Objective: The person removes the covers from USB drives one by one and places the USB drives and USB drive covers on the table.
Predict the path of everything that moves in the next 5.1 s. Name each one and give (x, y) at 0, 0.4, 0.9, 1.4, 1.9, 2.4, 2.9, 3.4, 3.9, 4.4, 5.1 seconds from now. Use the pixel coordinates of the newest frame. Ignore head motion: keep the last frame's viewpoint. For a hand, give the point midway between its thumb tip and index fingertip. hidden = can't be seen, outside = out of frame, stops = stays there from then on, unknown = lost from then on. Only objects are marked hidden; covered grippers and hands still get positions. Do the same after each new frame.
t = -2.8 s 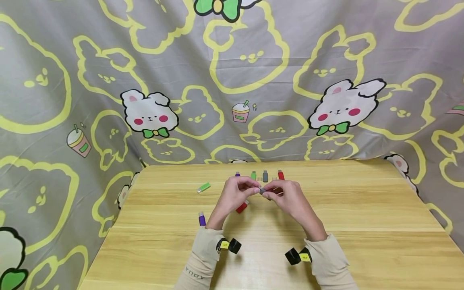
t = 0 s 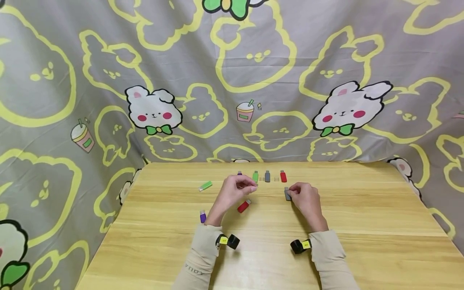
clear USB cover: (256, 187) (265, 190) (280, 190) (283, 196) stops
left hand: (257, 188) (265, 191) (280, 190) (285, 195) (283, 194) (278, 188) (251, 176) (232, 172) stops
right hand: (291, 192) (297, 185) (300, 186) (305, 186) (305, 186) (301, 185) (289, 183) (266, 189) (244, 204) (240, 211) (244, 209)

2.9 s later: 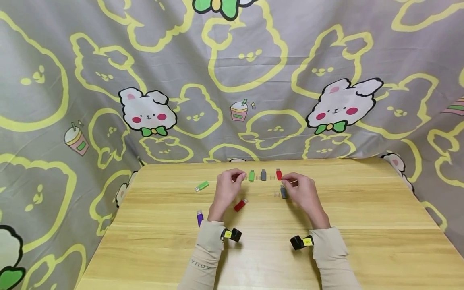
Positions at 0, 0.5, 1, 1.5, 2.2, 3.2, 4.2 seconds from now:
red USB drive: (240, 205) (240, 205) (240, 205) (238, 207) (242, 205) (259, 181) (258, 183)
clear USB cover: (245, 201) (245, 201) hidden hidden hidden (254, 182) (253, 183)
left hand: (246, 175) (227, 172) (222, 171) (222, 171) (225, 171) (249, 182) (254, 182)
right hand: (284, 181) (262, 188) (240, 203) (236, 210) (241, 208) (261, 179) (257, 184)

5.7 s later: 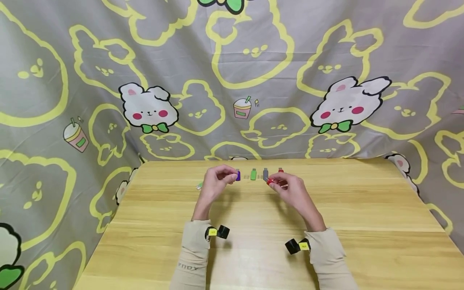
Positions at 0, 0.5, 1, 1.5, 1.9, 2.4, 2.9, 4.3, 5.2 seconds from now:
red USB drive: (270, 182) (269, 186) (267, 190) (267, 192) stops
clear USB cover: (237, 176) (239, 178) (241, 179) (243, 181) (252, 187) (263, 195) stops
left hand: (236, 175) (239, 177) (241, 179) (243, 181) (251, 188) (264, 196) (265, 195) (170, 164) (168, 166)
right hand: (271, 183) (269, 188) (265, 193) (268, 195) (272, 191) (292, 180) (298, 180) (217, 200) (200, 221)

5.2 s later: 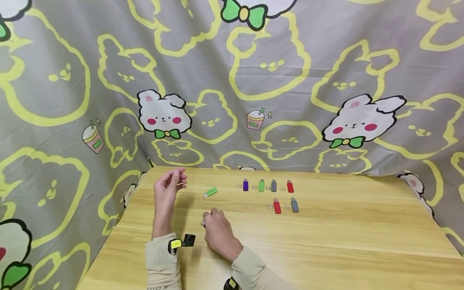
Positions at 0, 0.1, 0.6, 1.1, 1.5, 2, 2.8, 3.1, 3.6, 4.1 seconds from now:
purple USB drive: (204, 224) (204, 224) (220, 218) (240, 203) (247, 199) (249, 198) (250, 199) stops
clear USB cover: (212, 218) (213, 218) (215, 217) (235, 203) (243, 197) (246, 196) (246, 197) stops
left hand: (180, 171) (180, 171) (189, 172) (212, 178) (235, 191) (246, 196) (248, 198) stops
right hand: (207, 229) (209, 230) (219, 222) (239, 207) (248, 201) (249, 199) (250, 201) (250, 201) (251, 201) (254, 203)

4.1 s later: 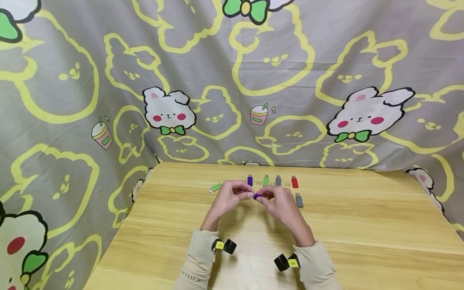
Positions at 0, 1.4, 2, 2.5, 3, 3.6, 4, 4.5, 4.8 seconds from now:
purple USB drive: (257, 196) (273, 193) (268, 196) stops
clear USB cover: (253, 194) (242, 187) (243, 189) (243, 190) (243, 190) (252, 194) (258, 198) stops
left hand: (254, 195) (242, 189) (243, 190) (243, 190) (244, 191) (252, 196) (258, 199) stops
right hand: (258, 198) (273, 189) (268, 192) (263, 193) (265, 193) (276, 188) (281, 188) (284, 188) (285, 188)

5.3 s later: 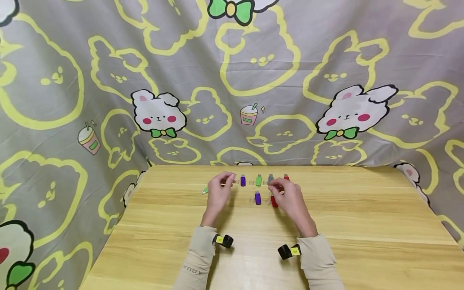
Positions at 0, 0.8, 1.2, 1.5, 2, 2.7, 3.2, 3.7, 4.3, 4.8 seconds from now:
green USB drive: (205, 190) (205, 190) (210, 188) (209, 189) (208, 190) (212, 190) (223, 188) (239, 187) (249, 191) (252, 191)
left hand: (235, 176) (194, 168) (191, 167) (187, 168) (187, 169) (188, 168) (199, 169) (214, 172) (239, 184) (249, 189)
right hand: (270, 187) (227, 190) (212, 189) (209, 191) (206, 191) (210, 191) (222, 191) (238, 190) (250, 192) (254, 191)

